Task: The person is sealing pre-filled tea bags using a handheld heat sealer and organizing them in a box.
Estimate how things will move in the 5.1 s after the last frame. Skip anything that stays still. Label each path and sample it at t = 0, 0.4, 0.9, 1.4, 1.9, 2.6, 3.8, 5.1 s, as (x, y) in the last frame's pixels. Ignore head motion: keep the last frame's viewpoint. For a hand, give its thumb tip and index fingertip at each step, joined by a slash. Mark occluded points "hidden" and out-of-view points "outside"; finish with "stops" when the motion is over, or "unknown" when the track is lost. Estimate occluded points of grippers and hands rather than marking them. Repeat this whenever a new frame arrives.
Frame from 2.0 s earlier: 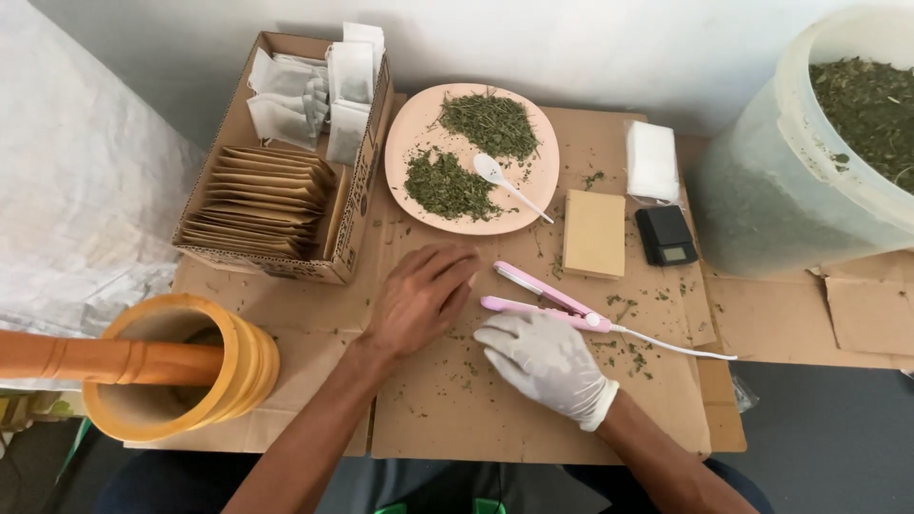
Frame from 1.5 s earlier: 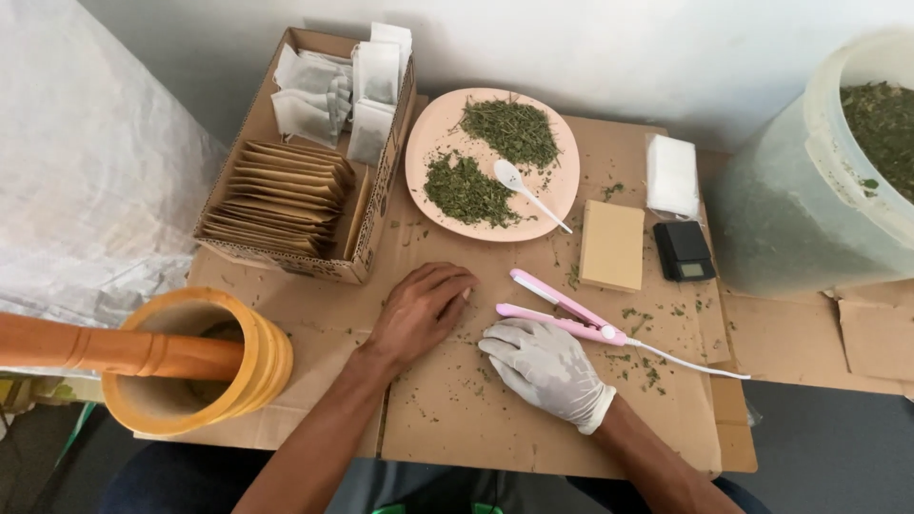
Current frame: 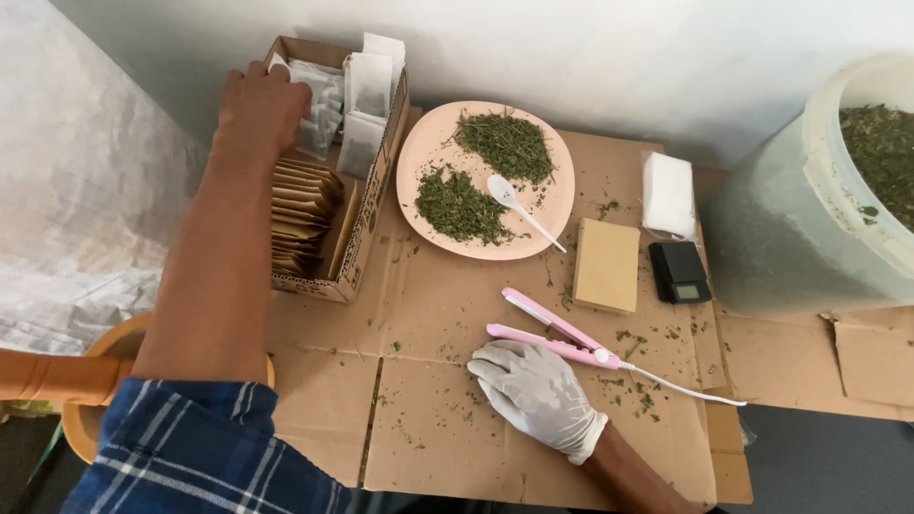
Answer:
pink handheld heat sealer: (558, 334) (558, 334) (558, 334) (558, 334) (558, 334) (558, 334) (558, 334) (584, 330)
white filled tea bag: hidden (289, 111) (501, 181) (562, 295) (558, 375) (548, 326) (537, 318) (510, 319)
left hand: (286, 124)/(302, 112) (289, 81)/(298, 82) (501, 161)/(500, 157) (563, 270)/(563, 221) (588, 318)/(588, 315) (541, 311)/(539, 298) (531, 333)/(532, 262) (503, 334)/(513, 257)
right hand: (482, 376)/(472, 367) (484, 376)/(475, 369) (579, 318)/(587, 289) (557, 313)/(578, 294) (582, 342)/(574, 329) (645, 289)/(613, 265) (559, 307)/(556, 301) (566, 361)/(581, 301)

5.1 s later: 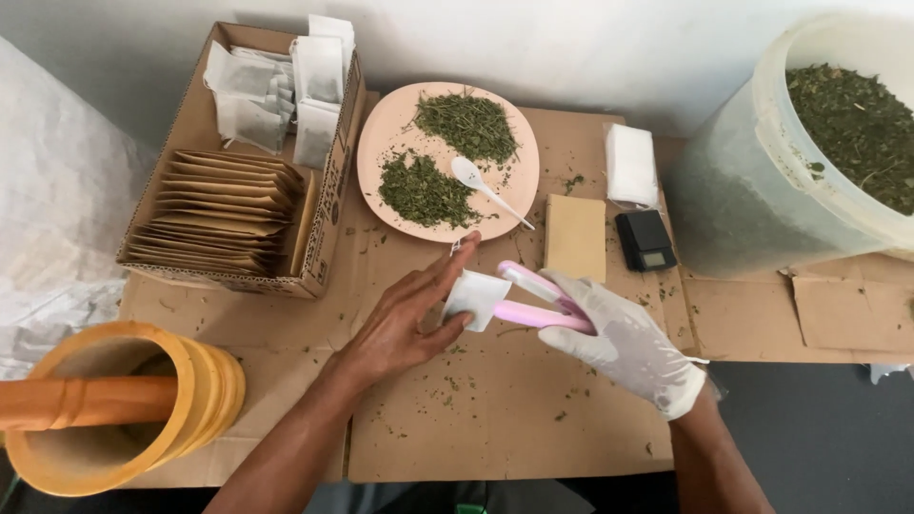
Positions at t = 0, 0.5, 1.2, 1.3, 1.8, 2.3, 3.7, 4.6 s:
pink handheld heat sealer: (550, 304) (526, 311) (523, 306) (523, 307) (516, 309) (515, 308) (509, 309) (506, 307)
white filled tea bag: (476, 300) (489, 319) (489, 315) (490, 316) (486, 315) (486, 318) (482, 326) (483, 316)
left hand: (471, 315)/(473, 236) (485, 334)/(500, 263) (488, 331)/(494, 255) (487, 331)/(490, 254) (486, 332)/(479, 246) (480, 324)/(474, 245) stops
right hand: (536, 337)/(547, 276) (518, 330)/(521, 293) (516, 322)/(522, 294) (516, 321)/(522, 293) (515, 325)/(522, 299) (510, 324)/(517, 300) (504, 321)/(507, 300) (504, 306)/(497, 310)

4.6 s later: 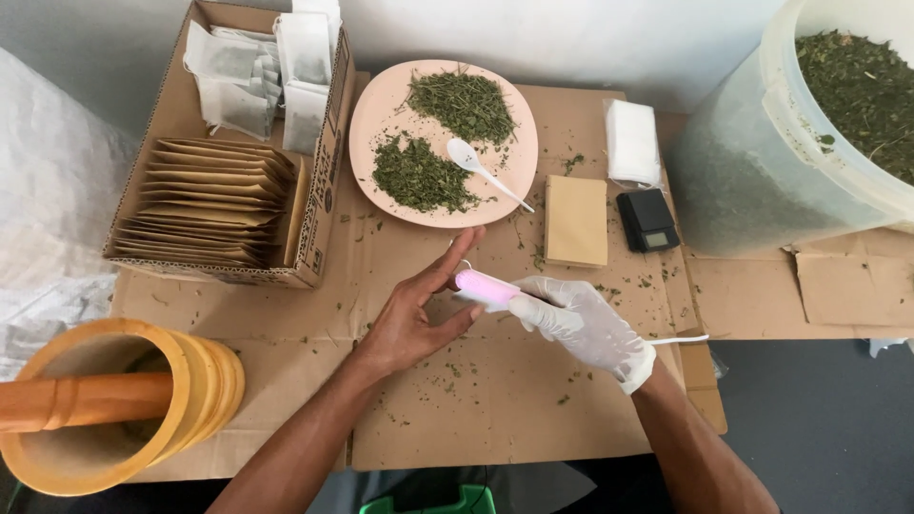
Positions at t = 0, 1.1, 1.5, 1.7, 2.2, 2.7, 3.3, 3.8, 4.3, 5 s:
left hand: (481, 311)/(470, 225) (475, 302)/(454, 221) (475, 300)/(455, 217) (475, 300)/(456, 217) (473, 299)/(451, 213) (472, 304)/(451, 219) stops
right hand: (504, 292)/(497, 296) (497, 295)/(497, 276) (504, 300)/(510, 270) (504, 299)/(512, 268) (504, 300)/(511, 269) (502, 300)/(509, 271) (502, 298)/(508, 271) (496, 295)/(496, 276) (495, 296)/(496, 279) (497, 291)/(492, 282)

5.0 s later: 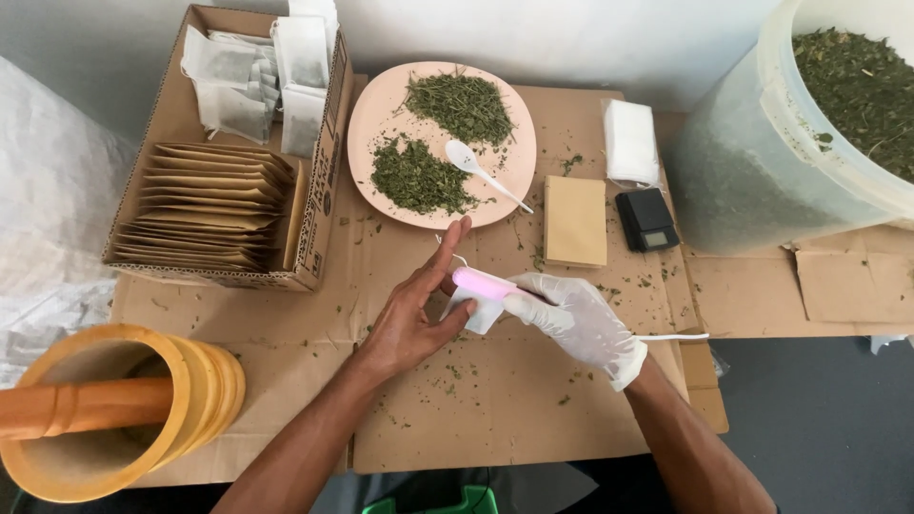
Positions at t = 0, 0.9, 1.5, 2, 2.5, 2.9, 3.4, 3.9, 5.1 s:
pink handheld heat sealer: (504, 290) (529, 277) (534, 288) (514, 300) (539, 304) stops
white filled tea bag: (477, 308) (469, 295) (441, 269) (443, 270) (442, 269) (441, 269) (452, 278) (487, 302) (576, 263)
brown paper envelope: (574, 220) (574, 220) (574, 220) (574, 220) (574, 220) (579, 218) (620, 194) (494, 274) (463, 296)
left hand: (474, 307)/(455, 221) (461, 301)/(440, 214) (430, 274)/(390, 188) (431, 274)/(393, 190) (429, 272)/(393, 190) (429, 273)/(393, 188) (437, 283)/(409, 199) (470, 311)/(464, 212) (447, 295)/(374, 193)
right hand: (496, 292)/(492, 283) (509, 278)/(514, 254) (508, 303)/(519, 259) (493, 320)/(507, 269) (581, 273)/(576, 233) (580, 263)/(578, 242) (644, 207)/(647, 192) (510, 277)/(509, 223) (579, 256)/(576, 207)

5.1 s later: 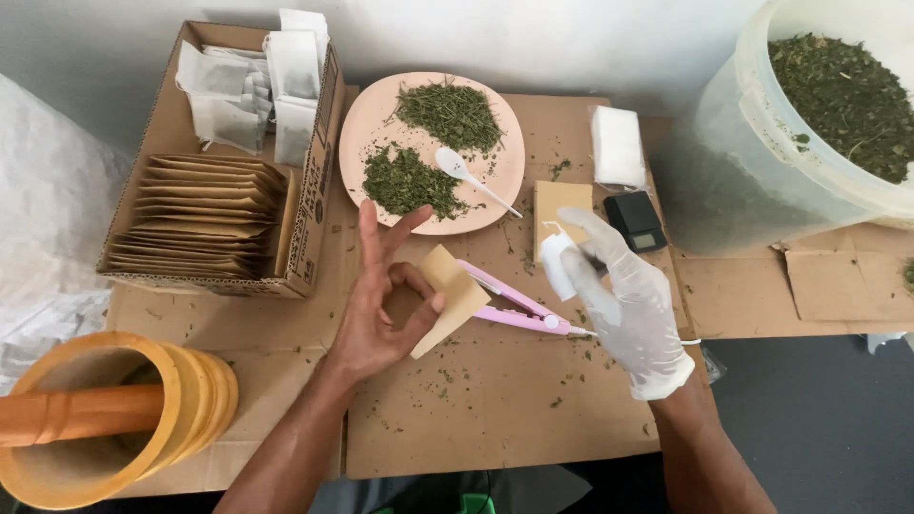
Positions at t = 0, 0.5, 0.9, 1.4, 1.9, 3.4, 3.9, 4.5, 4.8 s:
white filled tea bag: (560, 266) (518, 316) (502, 327) (490, 322) (499, 323) hidden hidden hidden (536, 262)
brown paper envelope: (447, 298) (467, 320) (473, 302) (460, 289) (464, 306) (477, 317) (482, 325) (468, 309) (458, 296)
left hand: (435, 300)/(360, 200) (453, 314)/(404, 221) (480, 326)/(491, 254) (479, 323)/(488, 275) (480, 332)/(481, 278) (470, 345)/(501, 271) (475, 351)/(503, 282) (472, 333)/(482, 269) (470, 321)/(461, 253)
right hand: (563, 259)/(558, 211) (501, 305)/(489, 306) (494, 306)/(492, 307) (460, 299)/(477, 306) (454, 292)/(477, 323) (488, 320)/(484, 303) (491, 331)/(474, 290) (481, 311)/(477, 281) (554, 270)/(559, 251)

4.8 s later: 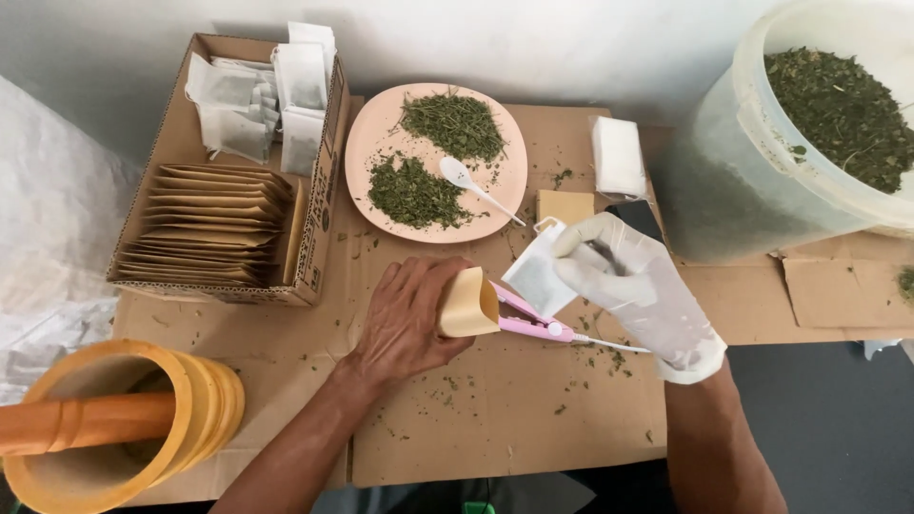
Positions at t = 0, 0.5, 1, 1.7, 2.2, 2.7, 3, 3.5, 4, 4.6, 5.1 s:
white filled tea bag: (543, 271) (513, 276) (496, 273) (483, 274) (472, 287) (468, 298) hidden hidden hidden hidden hidden
brown paper envelope: (467, 304) (469, 302) (458, 292) (454, 287) (450, 292) (450, 296) (465, 300) (476, 269) (486, 282) (476, 291) (458, 274)
left hand: (477, 328)/(469, 261) (486, 334)/(469, 256) (473, 325)/(448, 245) (467, 308)/(446, 243) (470, 303)/(451, 255) (470, 299)/(452, 264) (478, 304)/(468, 271) (475, 320)/(415, 224) (444, 299)/(450, 306) (458, 317)/(468, 311) (446, 289)/(463, 273)
right hand: (561, 279)/(565, 260) (522, 273)/(524, 253) (494, 281)/(534, 199) (482, 293)/(474, 285) (466, 315)/(447, 292) (458, 329)/(437, 310) (441, 339)/(450, 318) (479, 288)/(459, 261) (484, 318)/(483, 233) (485, 316)/(464, 282) (494, 300)/(483, 257)

